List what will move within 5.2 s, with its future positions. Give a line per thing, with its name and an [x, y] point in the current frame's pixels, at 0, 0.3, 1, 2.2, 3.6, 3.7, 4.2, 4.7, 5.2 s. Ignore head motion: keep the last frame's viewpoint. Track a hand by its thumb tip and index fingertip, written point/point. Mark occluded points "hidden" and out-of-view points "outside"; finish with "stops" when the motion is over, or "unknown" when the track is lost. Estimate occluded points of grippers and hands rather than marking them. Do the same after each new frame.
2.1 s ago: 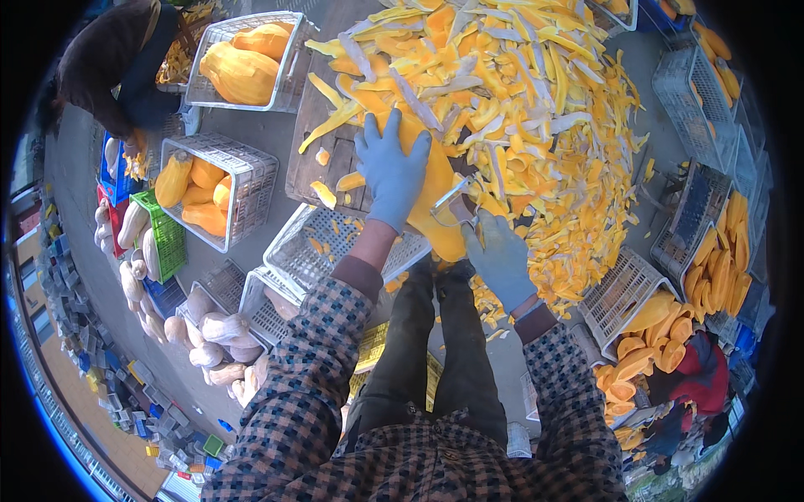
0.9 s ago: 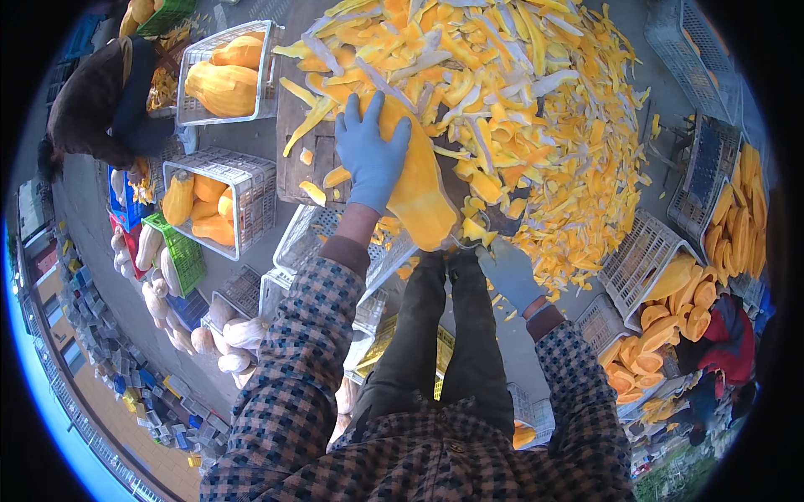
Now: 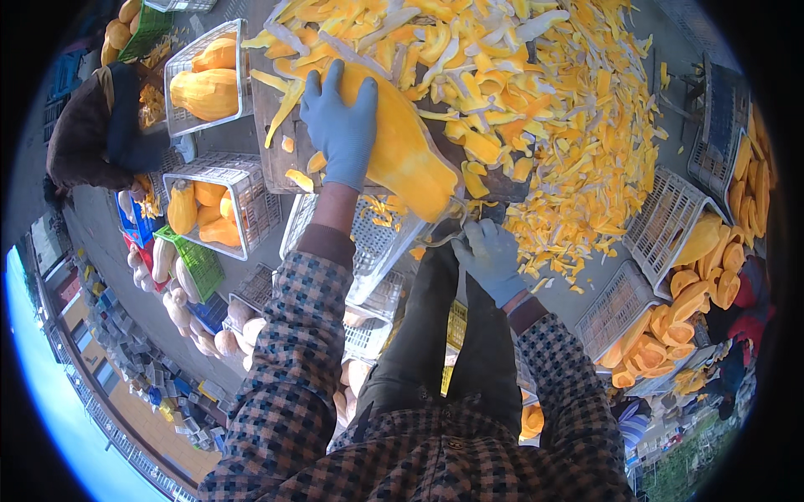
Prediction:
large peeled orange squash: [391, 142] [390, 141] [373, 151] [375, 148] [368, 148] [369, 146] [367, 148] [395, 103] [409, 111]
metal vegetable peeler: [448, 230] [462, 221] [408, 159] [438, 221] [432, 154] [415, 172] [429, 119] [437, 86] [490, 202]
left hand: [370, 87]/[335, 69] [366, 90]/[329, 74] [359, 105]/[328, 85] [357, 98]/[321, 83] [343, 102]/[308, 86] [343, 104]/[308, 89] [325, 136]/[322, 133] [357, 90]/[335, 87] [404, 63]/[358, 34]
right hand: [474, 244]/[483, 230] [481, 241]/[490, 234] [432, 194]/[442, 184] [442, 233]/[453, 228] [447, 190]/[452, 183] [433, 196]/[439, 193] [439, 147]/[439, 147] [456, 110]/[459, 112] [493, 204]/[503, 204]

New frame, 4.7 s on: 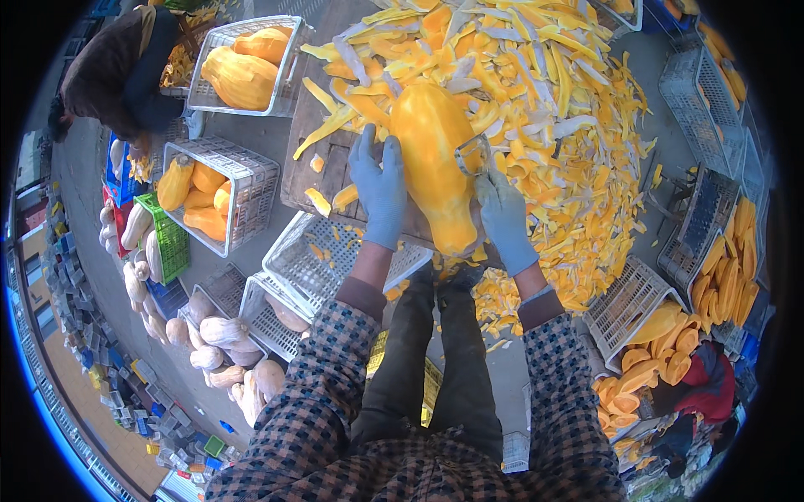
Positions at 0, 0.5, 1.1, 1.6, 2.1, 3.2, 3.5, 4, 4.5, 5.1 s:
large peeled orange squash: [435, 161] [447, 174] [448, 172] [445, 178] [423, 176] [418, 196] [419, 200] [419, 201] [417, 205] [397, 211]
metal vegetable peeler: [474, 157] [486, 266] [462, 247] [486, 284] [500, 249] [441, 244] [453, 273] [441, 274] [524, 272] [437, 244]
left hand: [406, 139]/[383, 126] [457, 130]/[427, 89] [456, 129]/[427, 88] [453, 124]/[423, 83] [421, 127]/[395, 92] [423, 156]/[404, 124] [418, 152]/[400, 121] [417, 154]/[397, 124] [406, 162]/[378, 130] [391, 178]/[356, 147]
right hand: [485, 183]/[484, 184] [489, 268]/[496, 269] [476, 283]/[484, 279] [480, 291]/[490, 286] [496, 276]/[500, 273] [455, 282]/[466, 279] [459, 300]/[471, 297] [448, 293]/[459, 289] [511, 287]/[518, 287] [446, 274]/[457, 264]

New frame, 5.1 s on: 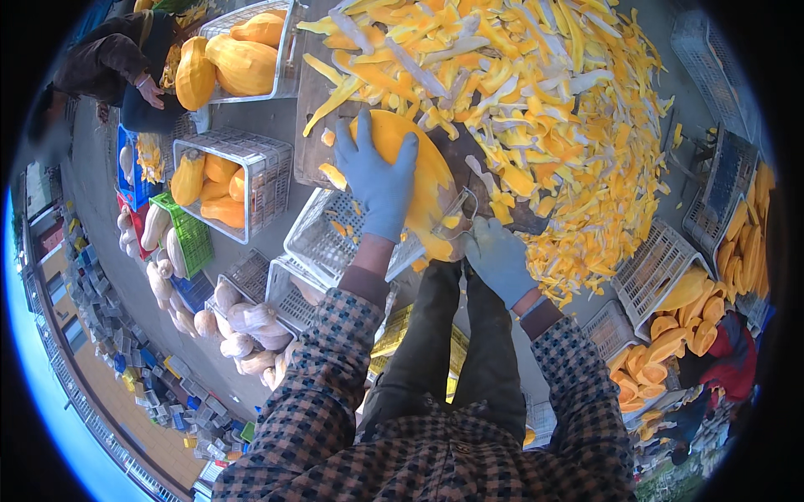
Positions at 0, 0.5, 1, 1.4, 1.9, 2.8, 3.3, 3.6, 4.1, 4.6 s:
large peeled orange squash: [415, 178] [418, 179] [420, 180] [419, 180] [419, 180] [452, 168] [447, 173] [454, 177] stops
metal vegetable peeler: [460, 210] [493, 238] [498, 236] [482, 242] [499, 271] [472, 202] [474, 181] [526, 228] [490, 244] [491, 248]
left hand: [405, 144]/[366, 116] [399, 141]/[367, 116] [391, 139]/[363, 119] [386, 143]/[368, 120] [388, 141]/[369, 118] [438, 123]/[440, 105] [429, 134]/[432, 111] [451, 139]/[450, 117] [465, 152]/[462, 131] [461, 158]/[462, 140]
right hand: [471, 241]/[482, 230] [483, 246]/[491, 238] [496, 251]/[505, 245] [479, 244]/[488, 239] [495, 280]/[506, 272] [495, 237]/[508, 233] [485, 209]/[495, 205] [515, 245]/[527, 243] [506, 276]/[517, 272] [496, 262]/[505, 250]

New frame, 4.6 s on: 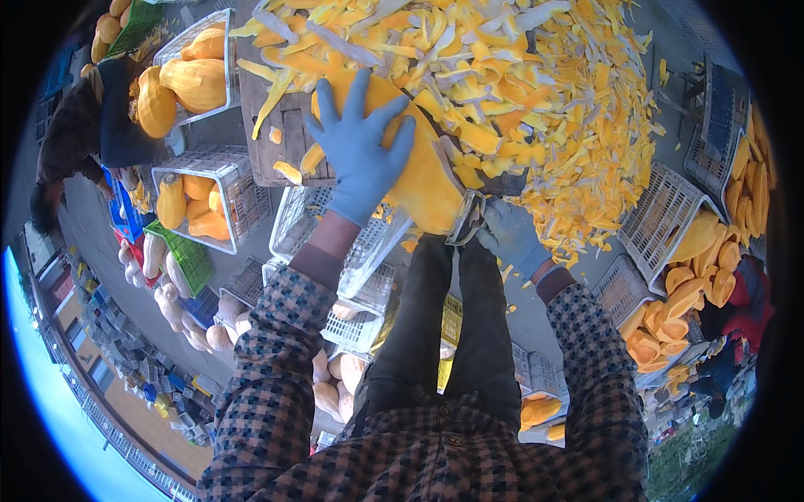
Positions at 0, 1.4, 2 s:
large peeled orange squash: [404, 153] [400, 130] [406, 124]
metal vegetable peeler: [469, 218] [461, 114] [444, 123]
left hand: [405, 125]/[401, 106] [378, 104]/[362, 83] [400, 77]/[401, 61]
right hand: [477, 232]/[485, 218] [467, 141]/[476, 127] [463, 145]/[478, 138]

